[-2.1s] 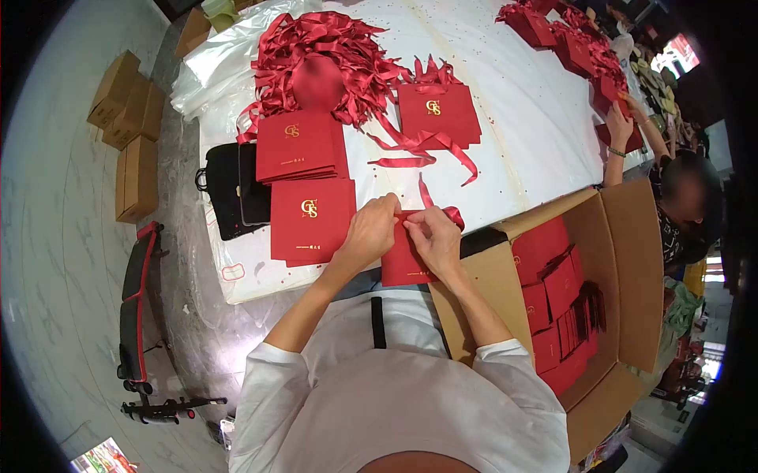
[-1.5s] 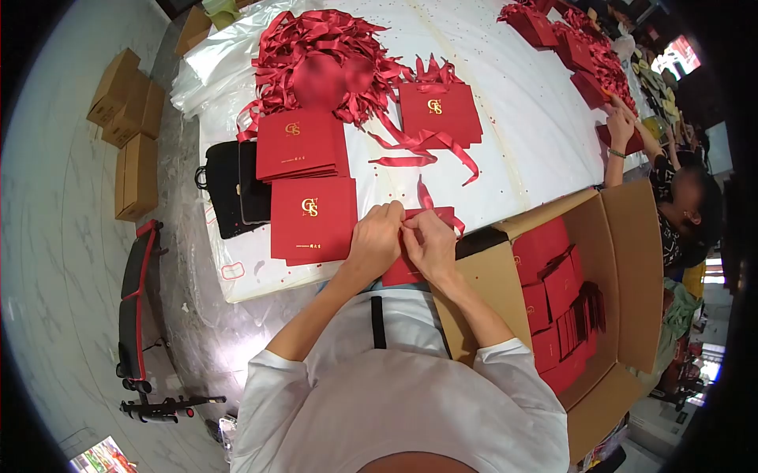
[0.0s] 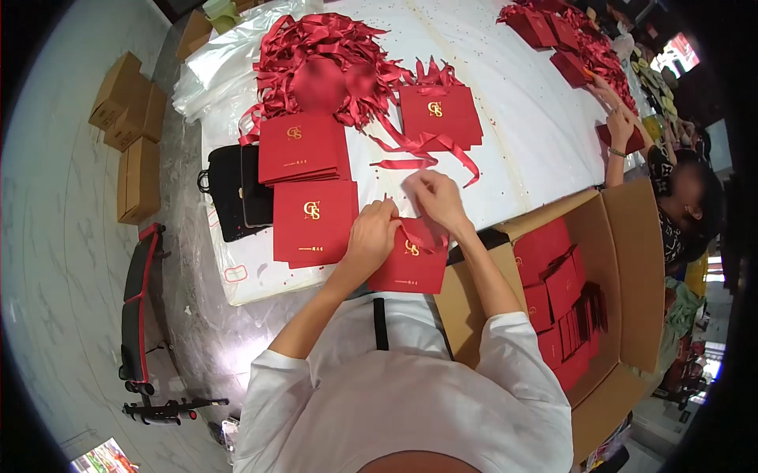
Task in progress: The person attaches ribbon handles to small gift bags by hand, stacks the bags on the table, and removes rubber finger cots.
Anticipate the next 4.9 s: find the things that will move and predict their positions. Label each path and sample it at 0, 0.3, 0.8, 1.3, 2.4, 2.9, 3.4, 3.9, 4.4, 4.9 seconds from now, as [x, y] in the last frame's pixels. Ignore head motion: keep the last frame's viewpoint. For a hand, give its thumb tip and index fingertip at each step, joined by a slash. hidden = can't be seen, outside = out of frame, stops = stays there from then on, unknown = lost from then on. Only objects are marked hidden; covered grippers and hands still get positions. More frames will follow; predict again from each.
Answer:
red gift bag with gold logo: [409, 257] [409, 258] [408, 259] [406, 256] [418, 262] [390, 219] [405, 214] [411, 227] [410, 233] [410, 240]
red satin ribbon: [423, 234] [419, 231] [417, 232] [421, 236] [429, 192] [384, 161] [392, 175] stops
red satin ribbon: [444, 143] [444, 143] [444, 143] [444, 143] [444, 143] [444, 143] [444, 143] [447, 149] [465, 233] [439, 219]
left hand: [397, 222]/[393, 214] [398, 210]/[388, 202] [397, 208]/[392, 194] [405, 210]/[404, 197] [410, 266]/[413, 237] [388, 209]/[371, 180] [421, 235]/[423, 212] [407, 211]/[407, 192] [410, 215]/[405, 195] [411, 222]/[413, 205]
right hand: [410, 182]/[411, 182] [410, 192]/[424, 192] [409, 199]/[409, 197] [413, 197]/[406, 200] [432, 166]/[432, 168] [390, 271]/[398, 220] [476, 210]/[476, 211] [474, 188]/[476, 183] [453, 213]/[455, 204] [425, 212]/[439, 213]

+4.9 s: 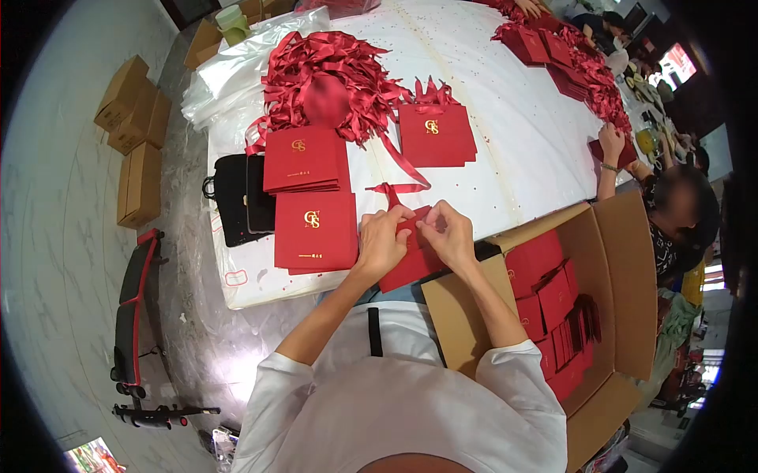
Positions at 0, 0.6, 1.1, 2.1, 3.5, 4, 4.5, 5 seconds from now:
red gift bag with gold logo: [405, 250] [398, 262] [399, 265] [398, 265] [414, 245] [418, 241] [412, 252] [399, 256]
red satin ribbon: [434, 229] [416, 242] [416, 245] [450, 253] [412, 203] [409, 204] [407, 232] [412, 262]
left hand: [407, 232]/[409, 217] [402, 244]/[408, 235] [412, 248]/[412, 241] [409, 239]/[407, 231] [387, 235]/[386, 218] [389, 227]/[393, 220] [395, 235]/[391, 225] [397, 240]/[397, 236]
right hand: [420, 223]/[433, 224] [417, 245]/[428, 235] [422, 247]/[425, 240] [445, 187]/[438, 191] [401, 231]/[406, 227] [396, 229]/[404, 222] [421, 217]/[421, 212] [397, 232]/[398, 236]

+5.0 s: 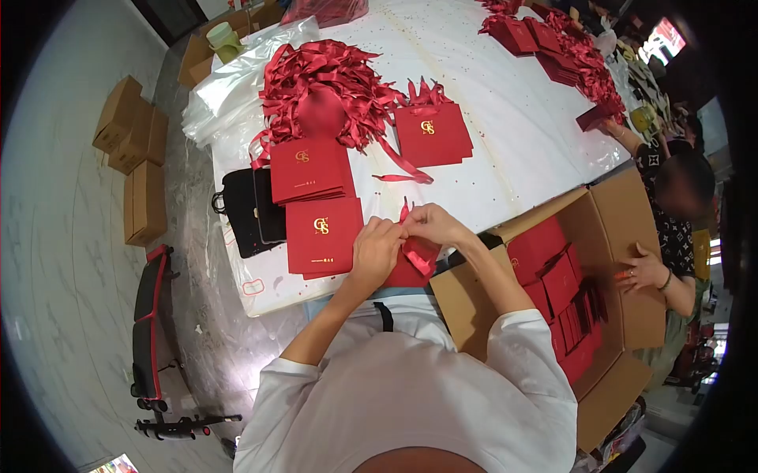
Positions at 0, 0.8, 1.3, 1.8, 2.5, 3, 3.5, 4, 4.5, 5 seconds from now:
red gift bag with gold logo: [406, 254] [406, 254] [407, 252] [411, 240] [407, 222] [445, 142] [434, 136] stops
red gift bag with gold logo: [323, 235] [323, 235] [323, 235] [323, 235] [323, 235] [323, 235] [323, 235] [327, 235] [370, 241] [405, 238]
red satin ribbon: [418, 259] [412, 231] [413, 230] [424, 217] [410, 178] [445, 103] [430, 102] [430, 102] hidden hidden
red satin ribbon: [423, 177] [423, 177] [423, 177] [423, 177] [423, 177] [423, 177] [423, 177] [409, 178] [425, 210] [442, 213]
left hand: [402, 239]/[402, 235] [395, 206]/[388, 203] [398, 207]/[396, 197] [406, 213]/[388, 203] [403, 222]/[392, 204] [386, 225]/[378, 207] [324, 236]/[319, 222] [334, 250]/[307, 226] [373, 250]/[350, 222] [404, 227]/[394, 199]
right hand: [402, 231]/[404, 235] [409, 196]/[421, 197] [409, 206]/[410, 207] [428, 191]/[426, 195] [446, 192]/[448, 182] [465, 159]/[473, 152] [450, 150]/[468, 137] [380, 187]/[381, 182] [432, 200]/[428, 196] [444, 209]/[444, 208]

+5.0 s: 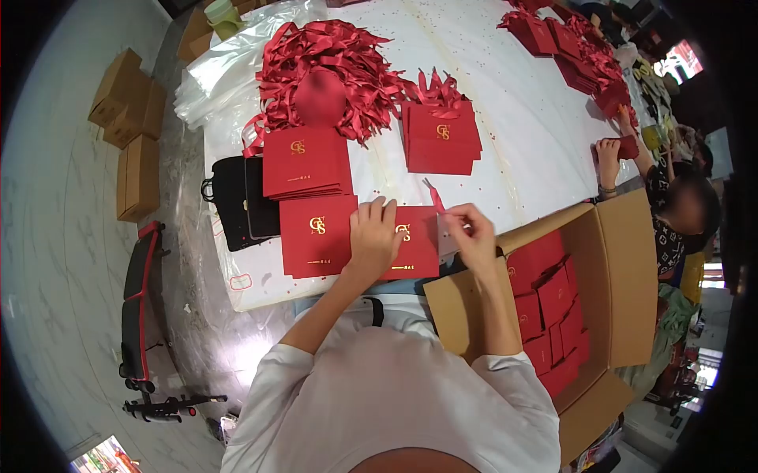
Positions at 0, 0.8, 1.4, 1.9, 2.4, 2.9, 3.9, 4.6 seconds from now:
red gift bag with gold logo: [403, 242] [406, 250] [407, 248] [402, 257] [404, 256] [408, 258] [399, 234] [398, 234]
red satin ribbon: [443, 218] [436, 199] [434, 196] [434, 201] [449, 250] [447, 223] [413, 181] [401, 187]
left hand: [402, 232]/[394, 202] [405, 230]/[407, 214] [409, 234]/[415, 218] [411, 235]/[409, 224] [427, 247]/[429, 242] [429, 238]/[420, 233] [420, 193]/[420, 195] [428, 223]/[429, 221]
right hand: [446, 219]/[447, 217] [422, 223]/[428, 220] [425, 227]/[429, 220] [425, 230]/[426, 220] [433, 235]/[431, 239] [445, 185]/[442, 187] [433, 200]/[437, 194] [427, 213]/[426, 209]

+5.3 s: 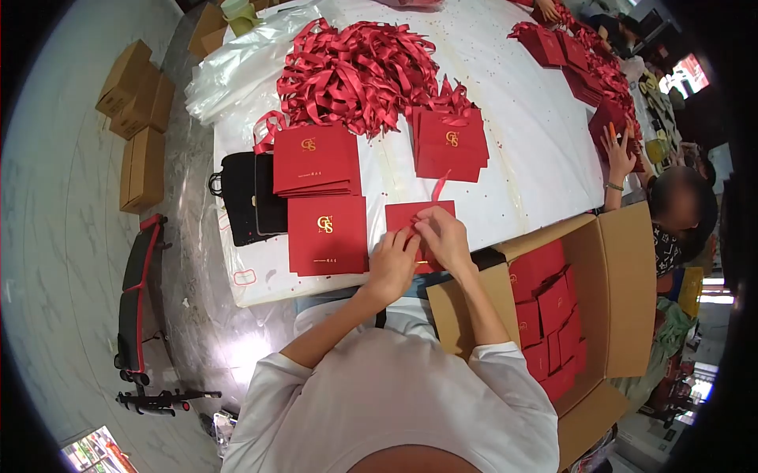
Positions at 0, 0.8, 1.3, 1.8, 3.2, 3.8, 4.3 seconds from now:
red gift bag with gold logo: [420, 236] [432, 237] [429, 244] [429, 246] [419, 256] [419, 257] [433, 228]
red satin ribbon: [437, 196] [440, 193] [436, 198] [439, 199] [430, 232] [424, 235] [451, 214]
left hand: [413, 263]/[416, 235] [405, 221]/[406, 211] [399, 223]/[403, 216] [413, 225]/[406, 220] [418, 206]/[409, 198] [424, 207]/[420, 204] [419, 216]/[405, 197]
right hand: [421, 223]/[423, 216] [419, 220]/[424, 216] [413, 224]/[417, 220] [420, 231]/[421, 221] [449, 195]/[457, 200] [431, 200]/[430, 199] [482, 183]/[474, 187]

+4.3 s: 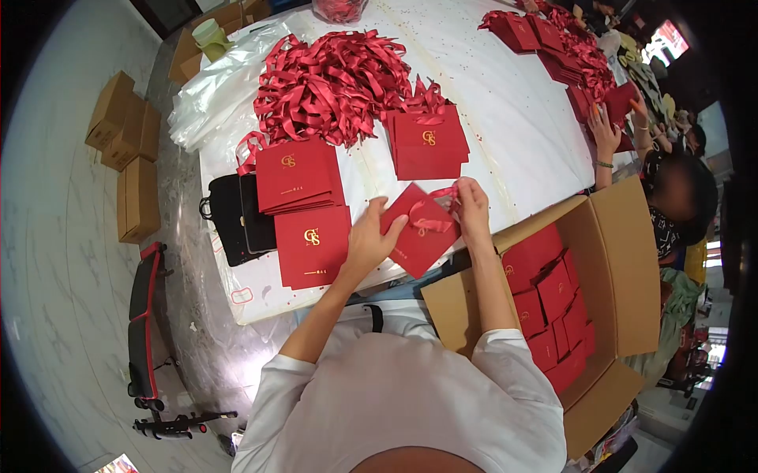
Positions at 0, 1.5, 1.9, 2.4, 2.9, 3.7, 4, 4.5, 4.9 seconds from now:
red gift bag with gold logo: [418, 229] [402, 247] [403, 245] [406, 244] [399, 244] [395, 250] stops
red satin ribbon: [436, 213] [390, 199] stops
red satin ribbon: hidden hidden [364, 135] [469, 202] [449, 242] [409, 217] [406, 217] [407, 220] [430, 245]
left hand: [402, 219]/[386, 202] [410, 281]/[415, 237] [429, 283]/[417, 237] [410, 235]/[406, 208] [406, 232]/[399, 210] [397, 226]/[401, 215] [397, 225]/[402, 214] [398, 227]/[401, 216] [406, 232]/[413, 225]
right hand: [462, 179]/[455, 183] [362, 139]/[365, 136] [364, 153]/[366, 147] [507, 172]/[495, 166] [447, 220]/[444, 217] [411, 221]/[415, 217] [410, 221]/[415, 216] [412, 223]/[417, 220] [420, 219]/[417, 221]

